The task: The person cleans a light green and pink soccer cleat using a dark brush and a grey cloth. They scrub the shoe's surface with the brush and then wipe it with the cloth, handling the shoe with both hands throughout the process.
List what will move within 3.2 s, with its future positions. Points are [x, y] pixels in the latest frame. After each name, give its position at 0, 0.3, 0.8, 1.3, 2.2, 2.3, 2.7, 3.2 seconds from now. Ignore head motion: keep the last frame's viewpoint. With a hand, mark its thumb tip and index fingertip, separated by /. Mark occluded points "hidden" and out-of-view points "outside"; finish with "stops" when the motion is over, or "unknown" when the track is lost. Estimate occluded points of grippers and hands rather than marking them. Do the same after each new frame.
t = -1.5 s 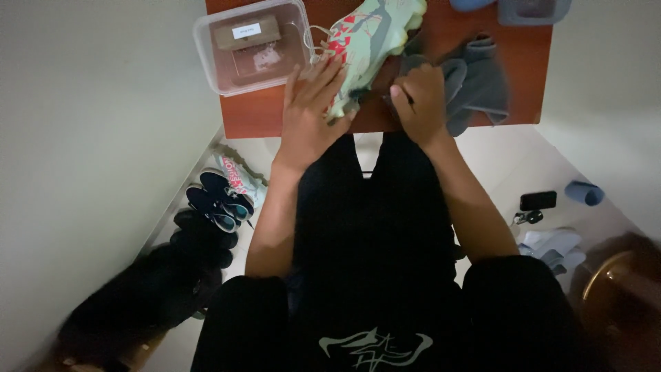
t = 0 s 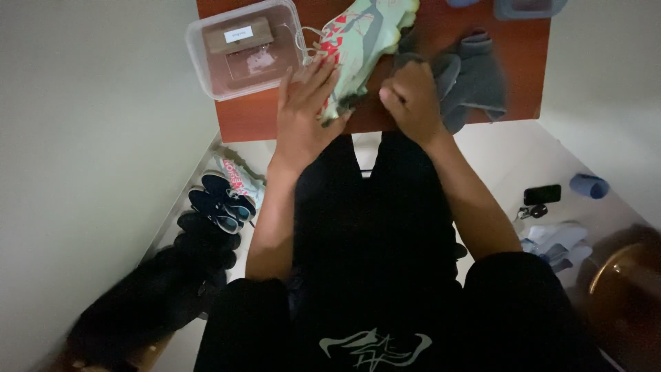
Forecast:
dark cleaning brush: [368, 96] [366, 98] [371, 82] [365, 101] [368, 97] [374, 88] [374, 82] [366, 103]
right hand: [382, 91]/[390, 102] [380, 86]/[390, 102] [388, 75]/[390, 86] [378, 91]/[387, 104] [382, 88]/[388, 103] [388, 81]/[394, 100] [387, 74]/[403, 99] [379, 96]/[385, 104]

